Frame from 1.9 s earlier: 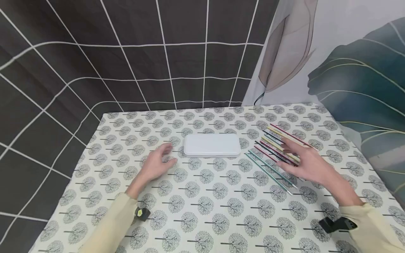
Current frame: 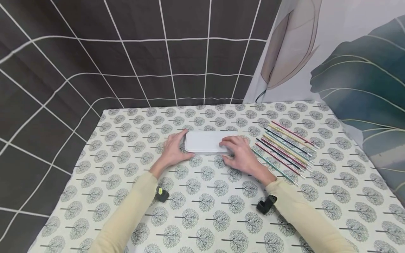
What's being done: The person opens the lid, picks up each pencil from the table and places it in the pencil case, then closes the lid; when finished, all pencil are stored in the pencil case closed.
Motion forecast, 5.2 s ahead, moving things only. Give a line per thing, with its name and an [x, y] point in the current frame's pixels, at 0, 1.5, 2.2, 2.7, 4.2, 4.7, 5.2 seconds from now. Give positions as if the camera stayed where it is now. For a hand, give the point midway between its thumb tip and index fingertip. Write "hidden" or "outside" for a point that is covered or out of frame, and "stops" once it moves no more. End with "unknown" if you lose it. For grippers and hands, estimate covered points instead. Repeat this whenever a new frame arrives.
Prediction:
right hand: [224, 151] [220, 150] [219, 149] [219, 150] [224, 139] [226, 135] [228, 132]

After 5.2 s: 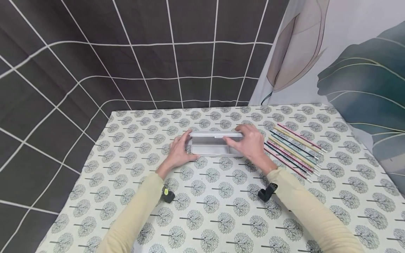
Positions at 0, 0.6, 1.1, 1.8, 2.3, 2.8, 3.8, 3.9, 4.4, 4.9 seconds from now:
right hand: [233, 134] [235, 125] [235, 118] [236, 112] [238, 111] [238, 112] [267, 139] [270, 147] [279, 166] [282, 171]

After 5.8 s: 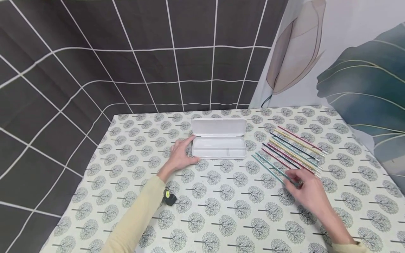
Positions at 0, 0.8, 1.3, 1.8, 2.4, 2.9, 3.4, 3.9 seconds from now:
green pencil: [275, 176] [275, 176] [275, 176] [275, 175] [275, 175] [269, 165] [250, 154] [235, 148]
right hand: [289, 180] [290, 185] [290, 186] [289, 188] [290, 187] [285, 175] [267, 161] [254, 153]

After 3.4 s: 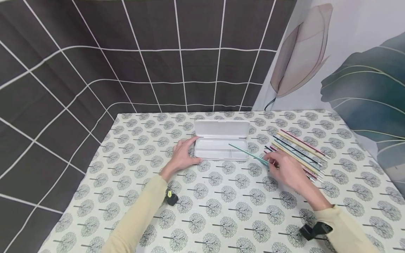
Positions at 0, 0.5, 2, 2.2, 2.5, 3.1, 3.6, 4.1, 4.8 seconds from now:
green pencil: [252, 156] [238, 150] [222, 146] [221, 147] [221, 147] [221, 149] hidden hidden hidden
right hand: [270, 164] [256, 155] [238, 147] [237, 148] [236, 148] [238, 145] [260, 151] [284, 166] [299, 185]

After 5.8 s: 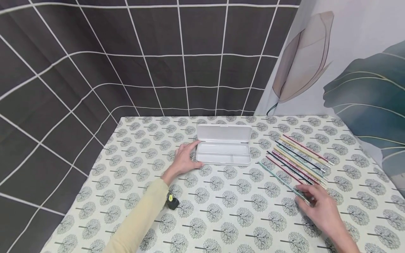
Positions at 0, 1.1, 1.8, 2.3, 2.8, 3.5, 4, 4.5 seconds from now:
green pencil: [283, 182] [283, 182] [281, 182] [281, 176] [268, 164] [251, 156] [243, 153] [234, 151]
right hand: [300, 195] [300, 196] [302, 196] [299, 189] [289, 175] [272, 164] [263, 159] [254, 155]

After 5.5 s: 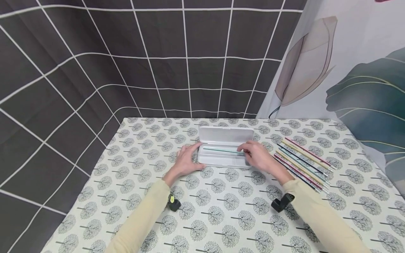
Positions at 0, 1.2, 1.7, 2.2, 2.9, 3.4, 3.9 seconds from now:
right hand: [246, 153] [247, 151] [279, 158] [301, 174] [313, 187] [312, 192] [312, 194]

